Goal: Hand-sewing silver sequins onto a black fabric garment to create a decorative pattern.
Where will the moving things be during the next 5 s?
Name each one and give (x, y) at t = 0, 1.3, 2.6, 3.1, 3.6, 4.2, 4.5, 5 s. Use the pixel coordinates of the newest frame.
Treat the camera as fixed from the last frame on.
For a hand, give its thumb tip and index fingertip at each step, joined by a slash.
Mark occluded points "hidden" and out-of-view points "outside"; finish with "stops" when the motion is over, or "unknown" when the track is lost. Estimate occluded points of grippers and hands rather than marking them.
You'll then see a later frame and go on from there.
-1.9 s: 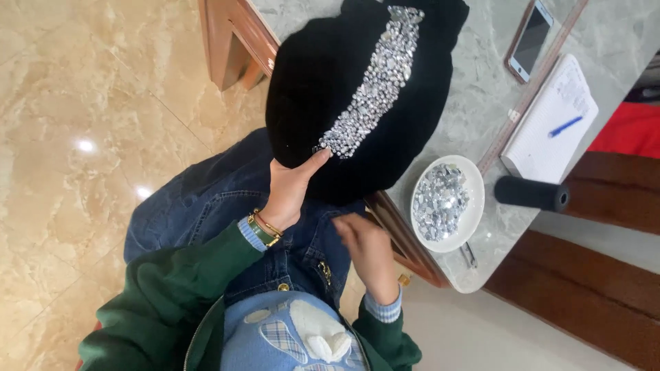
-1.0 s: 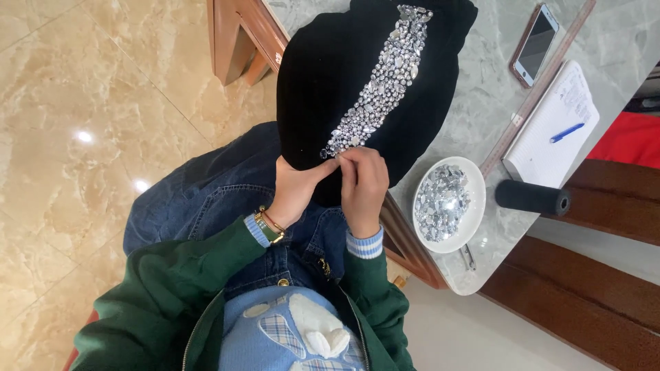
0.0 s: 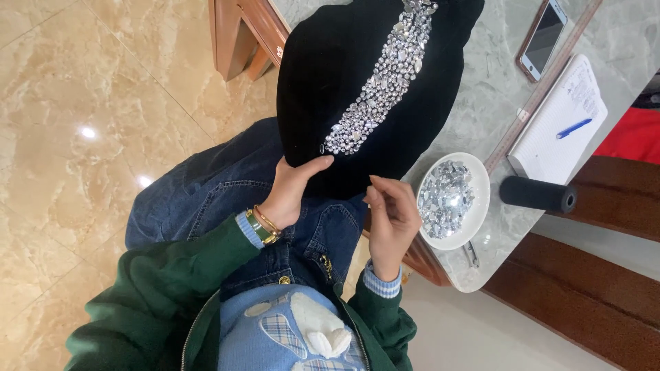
black garment with silver sequins: (371, 91) (372, 90) (389, 85) (383, 96) (386, 99) stops
sewing needle: (369, 179) (337, 164) (408, 165) (387, 170) (379, 166) stops
left hand: (340, 154)/(319, 141) (336, 156)/(320, 149) (390, 139)/(388, 139) (379, 151)/(353, 157) (375, 149)/(359, 167) (378, 150)/(360, 170) (382, 152)/(382, 173) (381, 154)/(375, 174)
right hand: (373, 185)/(373, 178) (337, 171)/(350, 166) (411, 169)/(411, 163) (384, 178)/(384, 174) (376, 176)/(377, 172) (375, 172)/(376, 170) stops

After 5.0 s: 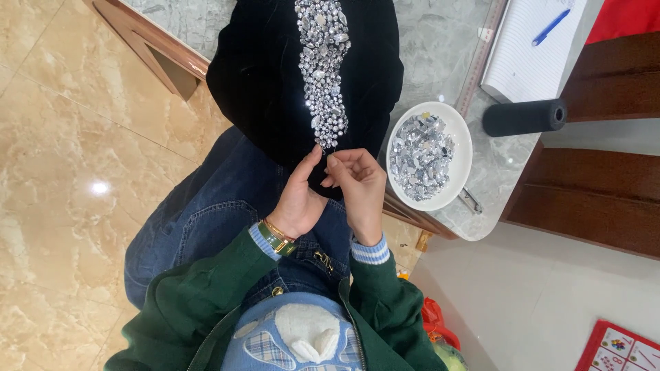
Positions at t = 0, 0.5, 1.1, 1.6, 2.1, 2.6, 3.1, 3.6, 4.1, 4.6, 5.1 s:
black garment with silver sequins: (307, 80) (307, 80) (307, 77) (305, 68) (304, 74) (304, 76) (306, 72) (336, 59) (329, 64) (345, 52) (320, 61)
sewing needle: (333, 150) (334, 149) hidden hidden (329, 127) (381, 111) (405, 115) (434, 119) hidden hidden hidden
left hand: (321, 142)/(322, 166) (319, 145)/(341, 151) (320, 140)/(327, 145) (326, 144)/(311, 126) (322, 144)/(305, 135) (315, 144)/(297, 138) (330, 132)/(309, 113) (406, 80)/(395, 62) (340, 109)/(321, 98) (367, 73)/(370, 65) (291, 84)/(269, 88)
right hand: (328, 157)/(331, 156) (328, 154)/(332, 152) (358, 138)/(355, 131) (329, 127)/(332, 128) (334, 126)/(332, 120) (398, 92)/(392, 99) (403, 109)/(398, 115) (478, 104)/(470, 109) (437, 111)/(430, 107) (527, 89)/(514, 89) (377, 60)/(372, 60)

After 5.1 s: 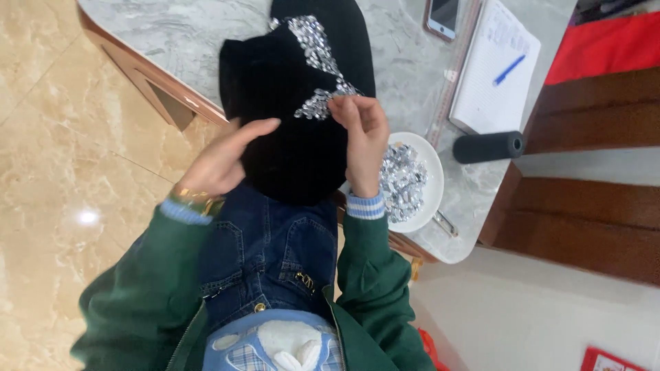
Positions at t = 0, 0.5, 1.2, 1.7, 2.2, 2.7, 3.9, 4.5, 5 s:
left hand: (271, 117)/(254, 120) (366, 196)/(364, 195) (371, 182)/(379, 167) (374, 176)/(368, 185) (377, 174)/(374, 174) (386, 175)/(386, 175) (314, 164)/(324, 164) (313, 164)/(319, 162) (309, 160)/(320, 163)
right hand: (346, 98)/(342, 97) (328, 110)/(327, 110) (330, 116)/(330, 118) (354, 117)/(352, 118) (334, 131)/(332, 131) (369, 132)/(367, 121) (326, 172)/(324, 169) stops

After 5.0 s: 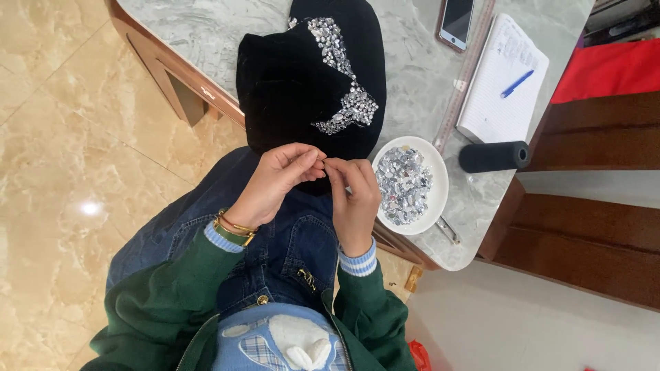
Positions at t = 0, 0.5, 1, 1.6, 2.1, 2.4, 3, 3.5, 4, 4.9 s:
black garment with silver sequins: (313, 88) (313, 88) (313, 88) (313, 88) (313, 88) (311, 95) (307, 111) (309, 114) (324, 166) (303, 91)
sewing needle: (322, 161) (321, 163) hidden hidden (370, 150) (373, 151) hidden hidden hidden (338, 199)
left hand: (316, 151)/(326, 156) (316, 153)/(324, 153) (326, 166)/(327, 157) (336, 139)/(335, 140) (292, 175)/(254, 164) (293, 168)/(286, 161) (291, 176)/(287, 153) (322, 165)/(322, 151) (300, 156)/(306, 145) (308, 152)/(288, 120)
right hand: (332, 163)/(326, 159) (330, 164)/(323, 161) (330, 164)/(330, 157) (382, 147)/(376, 151) (395, 143)/(391, 144) (400, 146)/(396, 147) (392, 155)/(393, 158) (391, 173)/(392, 174) (360, 202)/(361, 203) (354, 200)/(352, 199)

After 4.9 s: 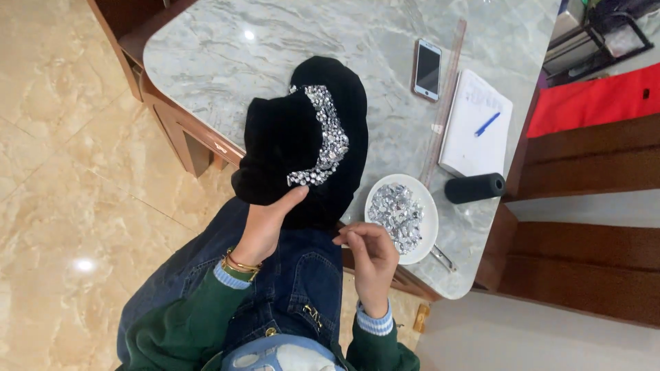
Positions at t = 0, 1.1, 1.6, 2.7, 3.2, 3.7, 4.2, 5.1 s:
black garment with silver sequins: (304, 142) (293, 148) stops
sewing needle: (338, 231) (331, 174) (315, 183) hidden hidden hidden hidden (304, 202)
left hand: (311, 192)/(291, 166) (309, 191)/(294, 170) (308, 194)/(288, 171) (307, 201)/(280, 175) (306, 201)/(281, 175) (308, 195)/(286, 172) (305, 193)/(289, 176) (303, 194)/(297, 184)
right hand: (353, 231)/(351, 230) (342, 176)/(336, 171) (320, 178)/(318, 180) (315, 182)/(309, 184) (312, 185)/(306, 184) (307, 201)/(303, 197) (307, 235)/(306, 240) (311, 207)/(309, 202)

